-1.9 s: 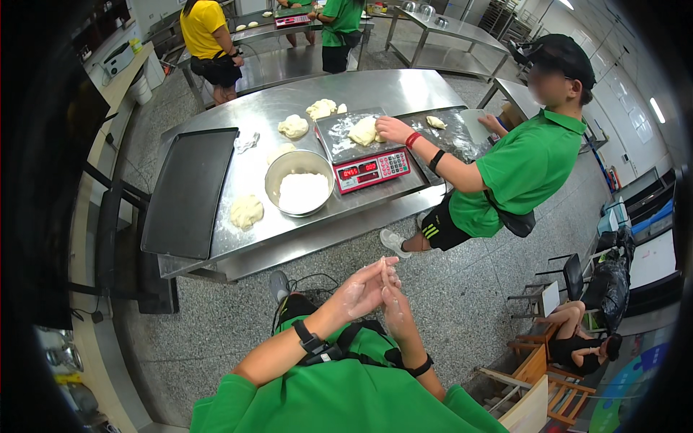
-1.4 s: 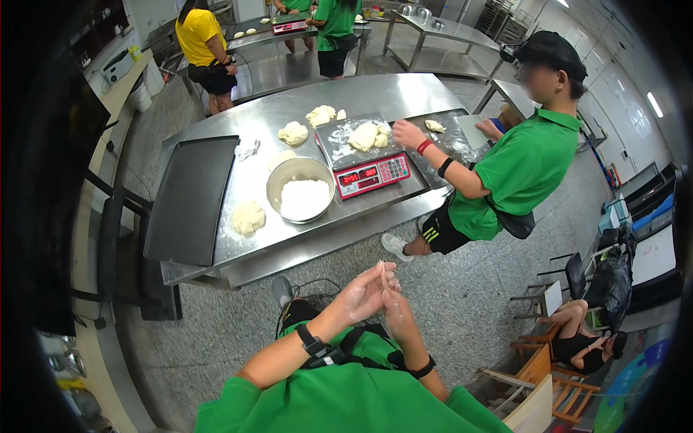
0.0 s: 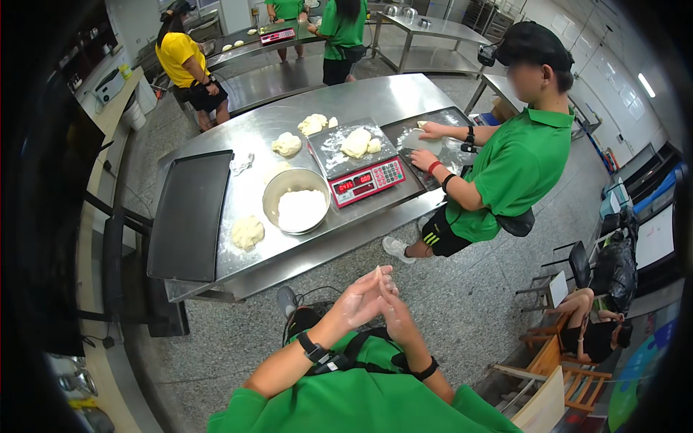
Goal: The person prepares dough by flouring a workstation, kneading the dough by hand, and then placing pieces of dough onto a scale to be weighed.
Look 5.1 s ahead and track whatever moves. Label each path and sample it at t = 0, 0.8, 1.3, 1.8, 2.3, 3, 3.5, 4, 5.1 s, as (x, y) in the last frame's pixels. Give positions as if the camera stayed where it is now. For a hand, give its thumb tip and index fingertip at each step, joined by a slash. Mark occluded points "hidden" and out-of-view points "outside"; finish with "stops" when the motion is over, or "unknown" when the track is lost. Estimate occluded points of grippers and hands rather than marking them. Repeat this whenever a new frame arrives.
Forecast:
left hand: (376, 272)/(389, 268) (370, 264)/(375, 279) (373, 270)/(381, 278) (368, 268)/(374, 283) (373, 273)/(390, 274) (389, 292)/(398, 297) (361, 296)/(369, 301) (274, 307)/(281, 308) (252, 334)/(258, 333)
right hand: (380, 301)/(379, 280) (377, 305)/(372, 297) (377, 304)/(374, 286) (374, 307)/(371, 310) (377, 305)/(379, 280) (394, 297)/(392, 297) (417, 288)/(416, 306) (425, 290)/(420, 298) (415, 304)/(415, 314)

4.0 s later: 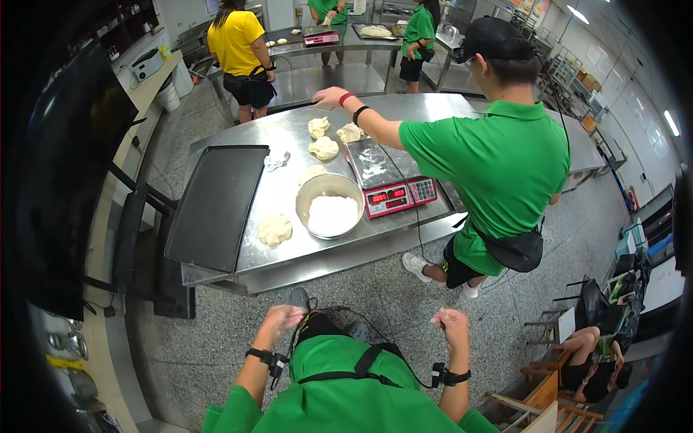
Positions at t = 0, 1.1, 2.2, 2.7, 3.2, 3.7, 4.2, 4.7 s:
left hand: (291, 307)/(297, 308) (262, 329)/(268, 329) (265, 332)/(272, 333) stops
right hand: (444, 309)/(438, 317) (429, 323)/(429, 332) (424, 339)/(420, 338) (423, 340)/(419, 340) stops

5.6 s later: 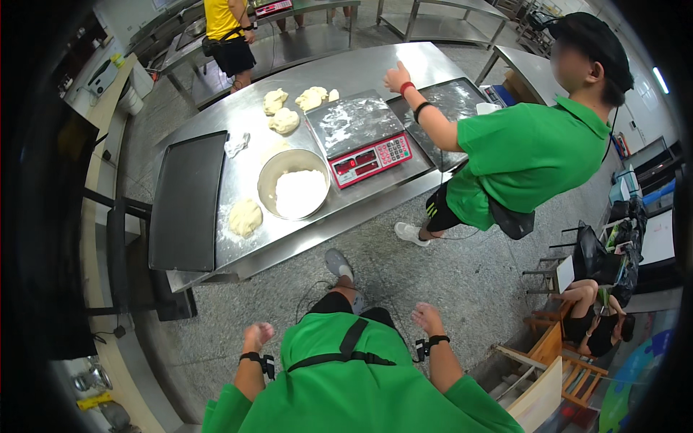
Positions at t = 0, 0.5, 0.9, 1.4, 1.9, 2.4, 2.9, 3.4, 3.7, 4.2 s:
left hand: (260, 322)/(266, 323) (271, 294)/(277, 295) (269, 296)/(276, 296) (270, 293)/(276, 293) (265, 304)/(269, 306) (256, 316)/(263, 318) (252, 302)/(258, 303) (244, 325)/(250, 323) (246, 330)/(253, 326) (251, 324)/(258, 322)
right hand: (418, 307)/(416, 304) (417, 292)/(414, 291) (418, 271)/(416, 270) (411, 271)/(410, 271) (411, 300)/(410, 301) (407, 321)/(405, 323) (400, 319)/(400, 321) (387, 300)/(383, 302) (386, 299)/(382, 300) (408, 319)/(407, 318)

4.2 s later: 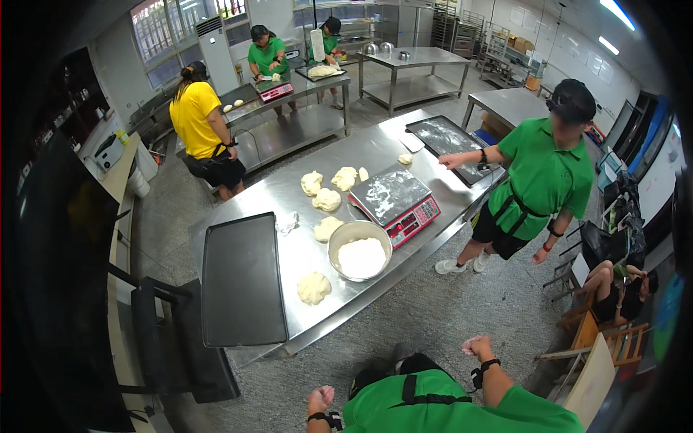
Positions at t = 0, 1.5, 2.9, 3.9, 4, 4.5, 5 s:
left hand: (321, 389)/(327, 386) (376, 417)/(381, 415) outside outside (262, 432)/(272, 430) (257, 413)/(259, 416) (247, 388)/(252, 392)
right hand: (468, 344)/(466, 344) (498, 365)/(497, 366) (430, 363)/(433, 366) (385, 352)/(383, 359) (387, 353)/(385, 360) (393, 360)/(389, 366) (381, 366)/(376, 371)

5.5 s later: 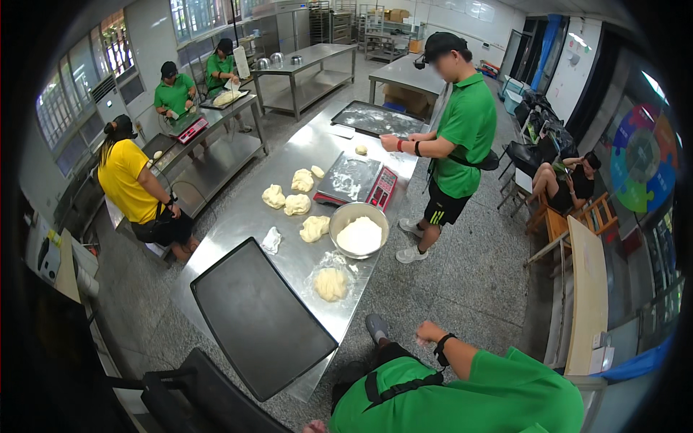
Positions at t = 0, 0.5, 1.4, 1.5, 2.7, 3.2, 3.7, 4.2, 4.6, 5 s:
left hand: (310, 423)/(308, 417) (313, 418)/(319, 419) (319, 425)/(320, 430) (318, 426)/(319, 431) outside (317, 428)/(317, 432) (315, 426)/(313, 432) (320, 428)/(322, 430) stops

